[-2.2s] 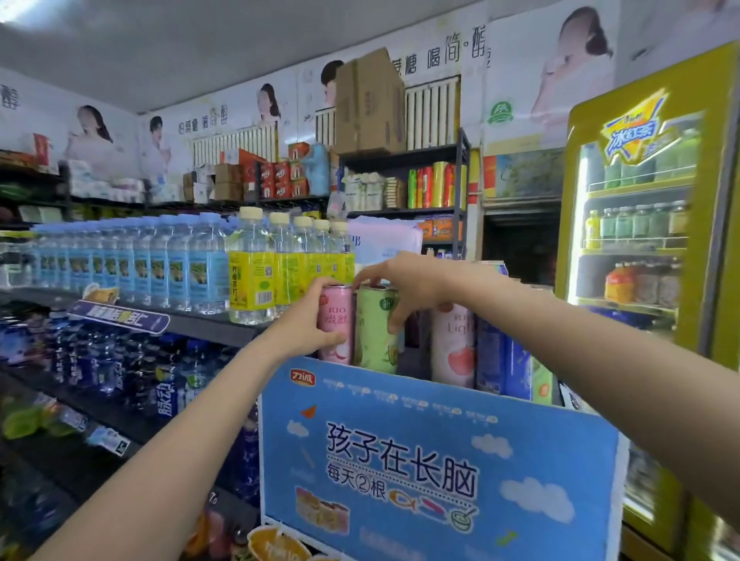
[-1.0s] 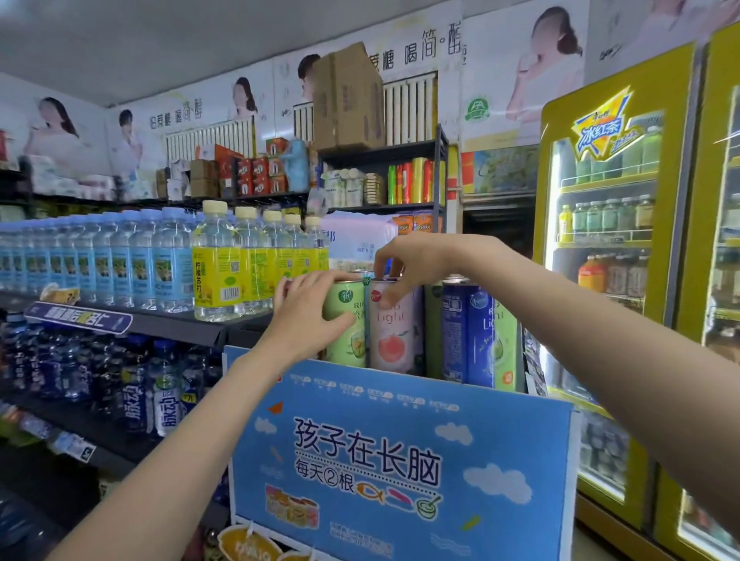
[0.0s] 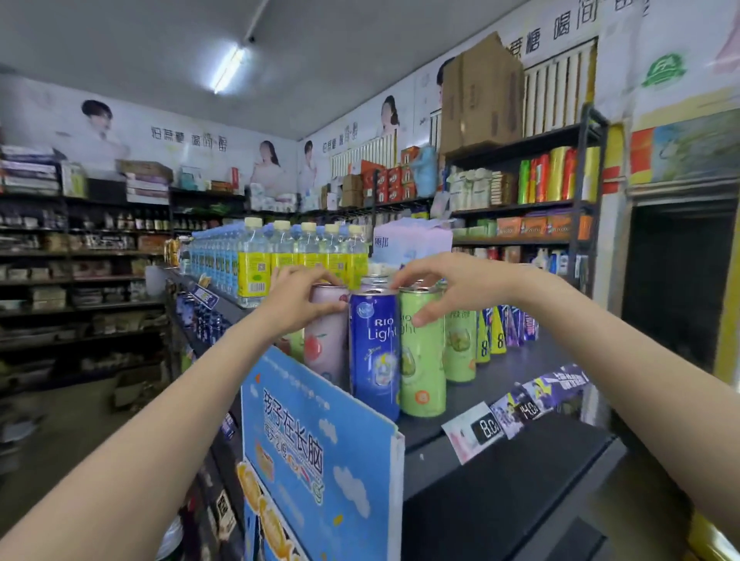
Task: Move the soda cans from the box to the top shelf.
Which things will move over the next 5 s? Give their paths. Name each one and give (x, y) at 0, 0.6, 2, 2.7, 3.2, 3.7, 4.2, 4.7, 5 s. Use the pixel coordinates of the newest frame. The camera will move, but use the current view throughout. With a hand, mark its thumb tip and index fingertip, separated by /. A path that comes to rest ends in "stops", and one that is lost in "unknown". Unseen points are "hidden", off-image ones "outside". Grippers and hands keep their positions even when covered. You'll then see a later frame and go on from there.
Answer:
pale peach RIO Light can: (327, 335) (313, 319) stops
dark blue RIO Light can: (375, 353) (382, 356) (377, 354) (422, 338) stops
green RIO can: (460, 335) (460, 335) (460, 335) (460, 335) (469, 329) (471, 328) (475, 322) stops
left hand: (349, 301)/(342, 285) (413, 324)/(383, 280) (393, 312)/(349, 286) (428, 278)/(405, 283) (415, 284)/(398, 279) (410, 284)/(399, 279) (411, 286)/(397, 275) (427, 319)/(413, 269) (431, 368)/(412, 340)
right hand: (407, 322)/(386, 289) (418, 343)/(405, 269) (420, 385)/(418, 325) (472, 274)/(459, 254) (465, 311)/(442, 279) (456, 291)/(442, 273) (421, 291)/(403, 271) (428, 280)/(417, 271) (449, 341)/(431, 295)

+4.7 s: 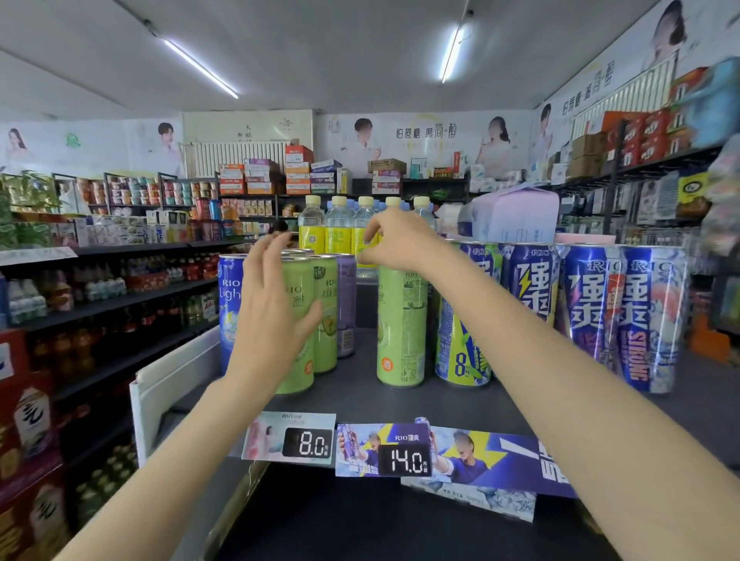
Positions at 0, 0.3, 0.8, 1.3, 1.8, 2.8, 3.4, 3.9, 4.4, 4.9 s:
green RIO can: (290, 324) (286, 324) (308, 319) (325, 311) (323, 312) (267, 321) (267, 321) (267, 323) (267, 320) (274, 320)
green RIO can: (323, 315) (323, 315) (337, 310) (350, 304) (343, 304) (329, 304) (338, 300) (330, 300) (324, 300) (314, 304)
left hand: (319, 298)/(288, 237) (305, 354)/(291, 317) (315, 355)/(287, 277) (330, 344)/(305, 284) (256, 342)/(206, 270) (288, 327)/(243, 277) (286, 331)/(244, 280) (286, 330)/(242, 281) (274, 365)/(254, 329) (278, 361)/(260, 328)
right hand: (358, 255)/(369, 244) (325, 328)/(325, 270) (299, 391)/(332, 299) (313, 377)/(340, 316) (303, 351)/(332, 316) (306, 358)/(296, 335) (303, 335)/(365, 294) (296, 342)/(348, 304) (317, 342)/(336, 325) (348, 329)/(342, 285)

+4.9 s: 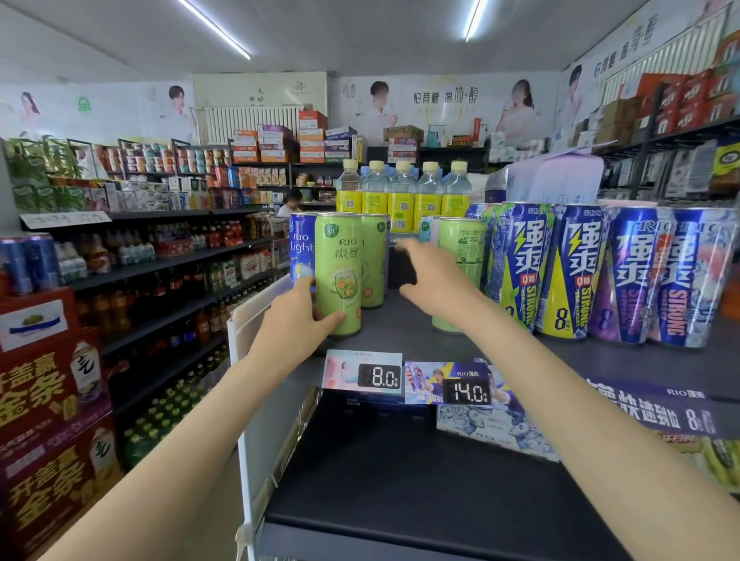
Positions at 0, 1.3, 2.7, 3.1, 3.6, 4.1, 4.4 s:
green RIO can: (338, 274) (362, 269) stops
green RIO can: (460, 274) (415, 273) (407, 273) stops
left hand: (342, 310)/(323, 281) (318, 289)/(298, 231) (334, 301)/(347, 265) (356, 280)/(333, 263) (379, 292)/(335, 265) stops
right hand: (404, 284)/(396, 244) (389, 280)/(437, 241) (391, 305)/(410, 275) (390, 302)/(406, 273) (392, 302)/(405, 269) (385, 305)/(403, 270) (387, 306)/(404, 269)

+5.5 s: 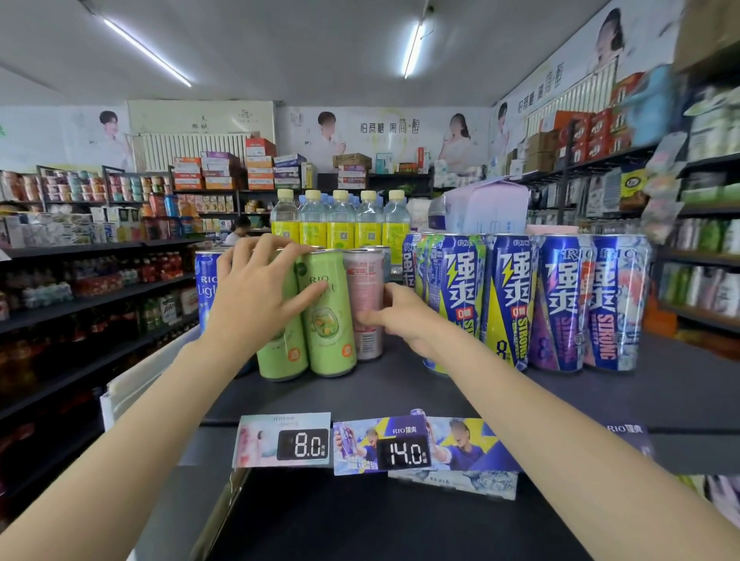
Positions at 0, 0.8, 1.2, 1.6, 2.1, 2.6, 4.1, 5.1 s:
dark blue RIO Light can: (210, 303) (210, 303) (210, 303) (210, 303) (210, 303) (210, 303) (221, 309) (227, 312)
light pink RIO can: (365, 304) (357, 294) (352, 290) (351, 285) (350, 286) (350, 286) hidden hidden
light blue RIO can: (384, 272) (384, 272) (384, 272) (384, 272) (373, 282) (376, 284) hidden hidden
left hand: (327, 279)/(306, 253) (326, 283)/(303, 252) (330, 283)/(309, 255) (330, 283)/(308, 254) (326, 283)/(306, 254) (332, 283)/(311, 254) (281, 327)/(200, 261) (284, 349)/(196, 283)
right hand: (358, 322)/(365, 298) (339, 315)/(365, 300) (345, 318)/(357, 303) (338, 310)/(356, 301) (354, 296)/(386, 280) (367, 297)/(394, 283) (313, 343)/(339, 290) (306, 362)/(334, 320)

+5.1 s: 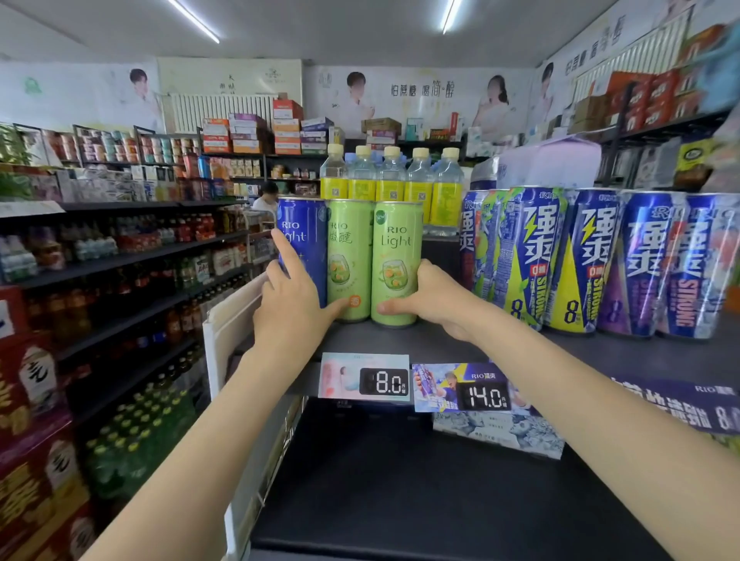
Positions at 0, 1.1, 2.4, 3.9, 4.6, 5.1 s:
dark blue RIO Light can: (302, 257) (299, 256) (302, 267) (299, 258) (292, 269) (292, 269)
left hand: (352, 298)/(272, 227) (302, 285)/(311, 255) (364, 191)/(349, 196) (324, 306)/(321, 243) (352, 293)/(369, 268) (409, 304)/(416, 283)
right hand: (371, 312)/(395, 274) (381, 303)/(406, 265) (389, 284)/(402, 263) (382, 298)/(410, 253) (506, 271)/(527, 258) (514, 299)/(561, 313)

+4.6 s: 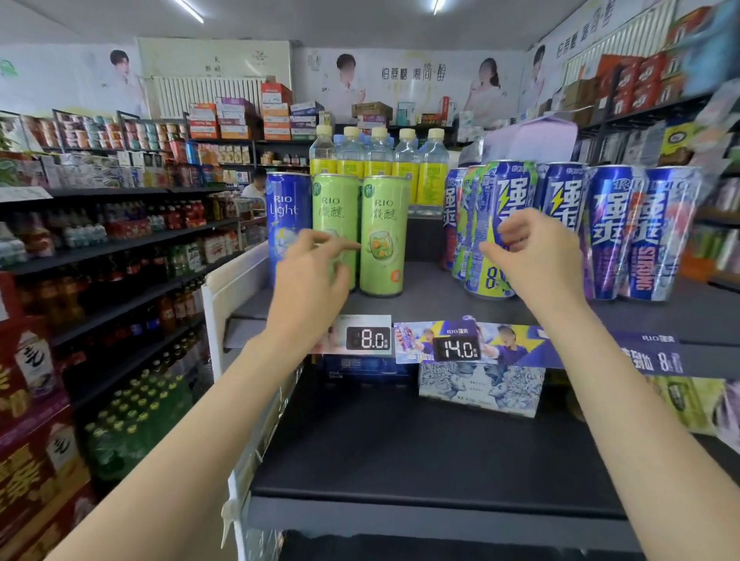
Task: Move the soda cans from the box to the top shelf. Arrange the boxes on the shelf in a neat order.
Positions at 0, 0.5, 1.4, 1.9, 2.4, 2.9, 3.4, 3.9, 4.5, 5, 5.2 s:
white beer box with lion artwork: (480, 387) (480, 387) (480, 387) (481, 364) stops
dark blue beer box: (364, 369) (364, 369) (364, 369) (364, 369) (364, 369) (364, 369) (365, 345) (372, 350) stops
yellow beer multipack: (671, 403) (671, 403) (671, 403) (671, 403) (671, 403) (671, 403) (671, 403) (671, 403) (667, 384) (651, 378) (647, 375)
left hand: (337, 261)/(354, 239) (391, 272)/(398, 253) (452, 462)/(451, 422) (464, 404)/(451, 381) (470, 422)/(455, 384) (384, 410)/(370, 378) (369, 397)/(354, 369) (421, 422)/(414, 394) (630, 441)/(590, 408) (626, 443)/(585, 396) (621, 443)/(582, 395)
right hand: (478, 239)/(498, 228) (487, 267)/(528, 278) (554, 462)/(560, 415) (525, 398)/(533, 398) (524, 394)/(532, 396) (430, 446)/(442, 395) (390, 397)/(394, 372) (578, 464)/(590, 428) (662, 415)/(694, 400) (664, 413)/(679, 407) (657, 417)/(673, 407)

